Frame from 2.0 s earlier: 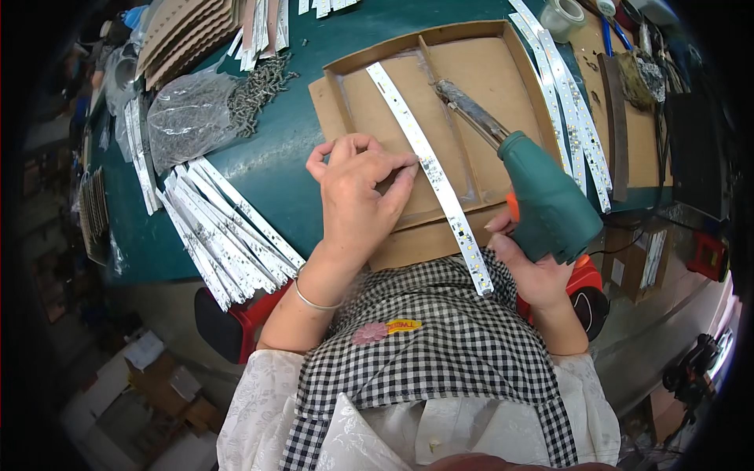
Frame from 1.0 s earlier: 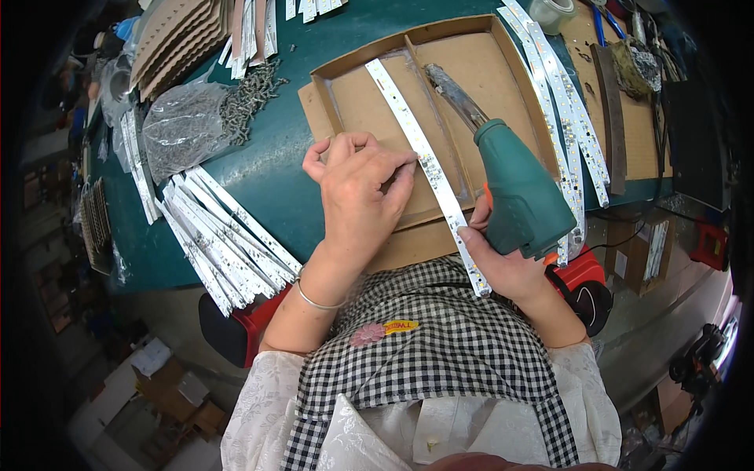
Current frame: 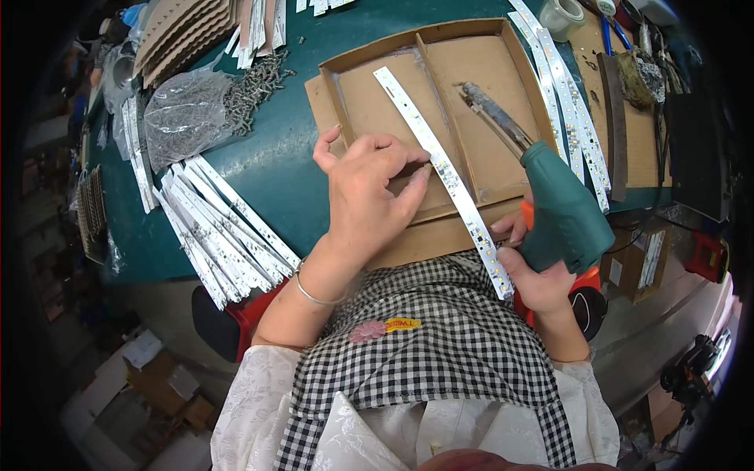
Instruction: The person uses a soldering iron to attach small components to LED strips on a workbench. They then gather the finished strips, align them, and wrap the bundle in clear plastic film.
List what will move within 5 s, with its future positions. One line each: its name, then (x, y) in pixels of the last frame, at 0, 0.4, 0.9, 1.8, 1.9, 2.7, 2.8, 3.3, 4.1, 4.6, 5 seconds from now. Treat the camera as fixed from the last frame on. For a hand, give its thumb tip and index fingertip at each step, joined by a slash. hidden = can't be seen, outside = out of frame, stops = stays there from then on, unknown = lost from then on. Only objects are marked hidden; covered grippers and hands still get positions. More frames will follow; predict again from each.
green soldering gun: (551, 188) (548, 187) (554, 187) (564, 218) (564, 217) (664, 269) (662, 268) (604, 190) (667, 211) (561, 182) (571, 201)
white LED strip: (449, 178) (444, 180) (444, 180) (444, 180) (444, 180) (444, 180) (444, 180) (443, 172) (220, 232) hidden hidden
white LED strip: hidden hidden hidden hidden hidden hidden hidden hidden (561, 150) (431, 174) (430, 172)
left hand: (420, 171)/(422, 165) (417, 178)/(424, 172) (419, 173)/(424, 171) (415, 175)/(417, 176) (414, 175)/(417, 176) (412, 175)/(414, 174) (403, 178)/(406, 173) (471, 263)/(491, 244) (253, 265)/(262, 252) (257, 234)/(261, 219) (301, 75)/(296, 70)
right hand: (499, 249)/(519, 204) (483, 239)/(501, 228) (493, 246)/(516, 202) (550, 290)/(554, 234) (550, 290)/(554, 234) (593, 299)/(635, 252) (596, 280)/(638, 252) (575, 221)/(610, 200) (598, 232)/(628, 208) (505, 236)/(536, 194) (521, 242)/(542, 200)

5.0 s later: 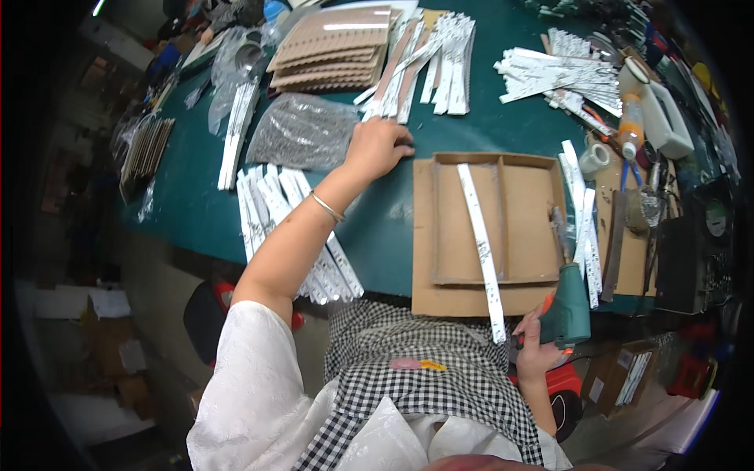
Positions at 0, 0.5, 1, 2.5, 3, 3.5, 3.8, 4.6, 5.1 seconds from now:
green soldering gun: (569, 292) (570, 269) (579, 277) (549, 251) (575, 245) (575, 255) (576, 263) (569, 258) (563, 264)
small electronic component: hidden hidden (405, 201) (490, 295) (508, 286) (500, 288) (500, 285) (482, 257) (472, 243)
left hand: (404, 151)/(402, 145) (400, 153)/(400, 145) (402, 202)/(403, 194) (480, 300)/(478, 295) (403, 225)/(403, 219) (492, 294)/(494, 277) (491, 290)/(493, 282) (464, 261)/(470, 257) (460, 244)/(465, 241)
right hand: (528, 317)/(548, 291) (535, 304)/(552, 280) (536, 308)/(559, 285) (496, 297)/(513, 267) (513, 282)/(525, 275) (503, 295)/(533, 253) (504, 298)/(536, 252) (499, 299)/(530, 252) (509, 294)/(513, 291)

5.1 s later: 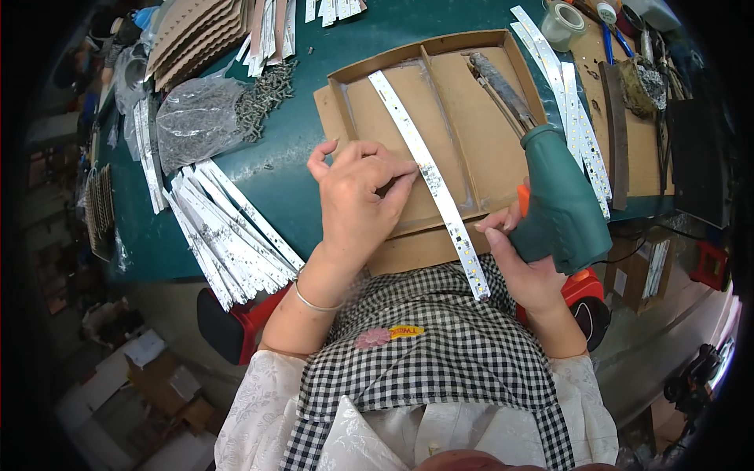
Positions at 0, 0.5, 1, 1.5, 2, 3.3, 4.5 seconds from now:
green soldering gun: (555, 174) (539, 173) (521, 174) (565, 206) (558, 218) (662, 277) (652, 253)
white LED strip: (435, 181) (436, 179) (438, 180) (439, 180) (439, 180) (437, 183) (230, 235)
left hand: (406, 175)/(410, 170) (405, 176)/(412, 168) (407, 176)/(415, 168) (412, 175)/(413, 175) (413, 177)/(413, 171) (450, 269)/(475, 245) (275, 269)/(285, 251)
right hand: (488, 228)/(491, 224) (481, 234)/(491, 199) (470, 232)/(482, 199) (535, 277)/(557, 211) (534, 286)/(545, 231) (592, 276)/(631, 260) (596, 250)/(628, 240)

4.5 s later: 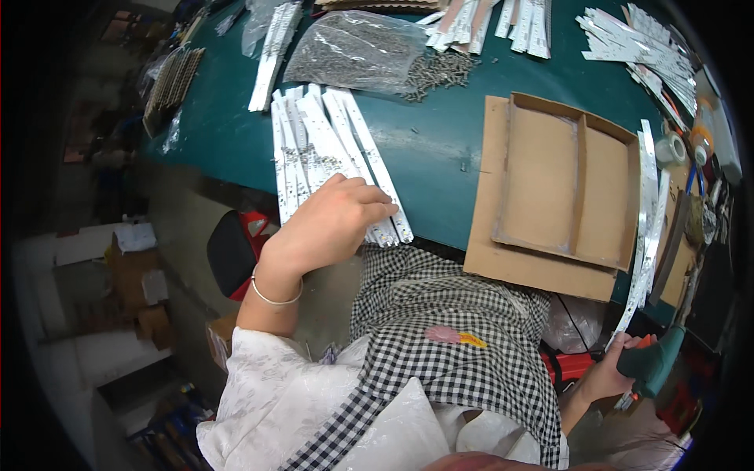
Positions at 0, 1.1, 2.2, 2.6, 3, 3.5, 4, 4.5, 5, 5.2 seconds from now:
green soldering gun: (662, 351) (623, 286) (625, 245) (638, 269) (640, 253) (618, 253) (604, 240) (600, 237) stops
white LED strip: (646, 241) (559, 226) stops
small electronic component: hidden (472, 172) (536, 236) (562, 267) (547, 215) (546, 213) (547, 213) (548, 211) stops
left hand: (369, 223)/(390, 211) (464, 173)/(459, 158) (548, 265)/(596, 247) (552, 271)/(563, 258) (533, 216)/(543, 212) (534, 215)/(543, 209) (534, 213)/(544, 207) stops
right hand: (622, 333)/(648, 334) (573, 303)/(601, 279) (560, 266)/(572, 257) (556, 276)/(604, 239) (567, 275)/(610, 237) (560, 276)/(578, 267) (553, 272)/(570, 250) (554, 269)/(563, 253) (552, 268)/(564, 251) (550, 272)/(569, 246)

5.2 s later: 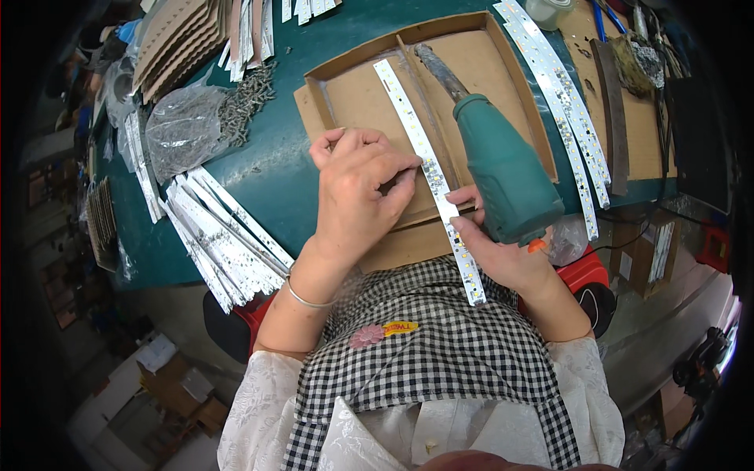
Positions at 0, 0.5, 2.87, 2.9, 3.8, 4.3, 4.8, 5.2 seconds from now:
green soldering gun: (495, 151) (559, 174) (574, 216) (582, 215) (600, 207) (656, 213) (619, 170) (639, 181)
white LED strip: (435, 179) (437, 178) (437, 178) (437, 178) (437, 178) (435, 181) (383, 188) (234, 253)
small electronic component: (422, 164) (418, 170) (419, 165) (419, 165) (417, 165) (417, 165) (361, 180) hidden
left hand: (404, 171)/(411, 163) (406, 172)/(411, 166) (406, 170)/(411, 167) (407, 170)/(412, 167) (406, 171)/(411, 163) (439, 253)/(459, 229) (414, 294)/(437, 268) (278, 287)/(287, 270)
right hand: (458, 223)/(465, 185) (495, 240)/(508, 189) (543, 282)/(559, 223) (548, 281)/(567, 219) (563, 276)/(585, 207) (592, 257)/(626, 204) (590, 202)/(622, 182) (591, 209)/(614, 185)

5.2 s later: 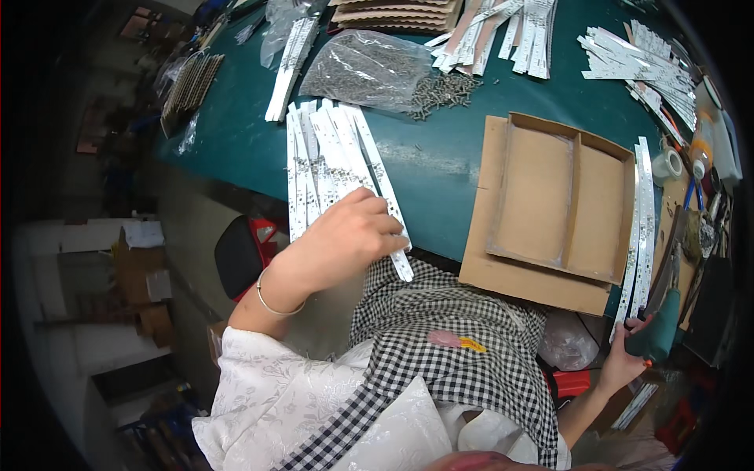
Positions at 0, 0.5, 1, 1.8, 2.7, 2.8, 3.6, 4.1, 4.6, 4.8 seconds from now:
green soldering gun: (663, 318) (680, 350) (621, 306) (606, 288) (599, 289) (600, 289) (617, 301) stops
white LED strip: (369, 194) (349, 183) hidden hidden hidden hidden hidden hidden hidden hidden
white LED strip: (633, 245) (629, 244) (559, 230) stops
small electronic component: (416, 147) (416, 147) (417, 147) (548, 223) stops
left hand: (384, 250)/(401, 241) (369, 244)/(385, 230) (408, 152)/(411, 141) (535, 220)/(541, 213) stops
right hand: (622, 326)/(645, 315) (619, 344)/(661, 326) (564, 311)/(603, 289) (553, 305)/(571, 296) (549, 314)/(574, 287) (549, 314)/(575, 285) (585, 345)/(606, 309) (593, 341)/(611, 303) (587, 343)/(605, 305) (584, 343)/(605, 308)

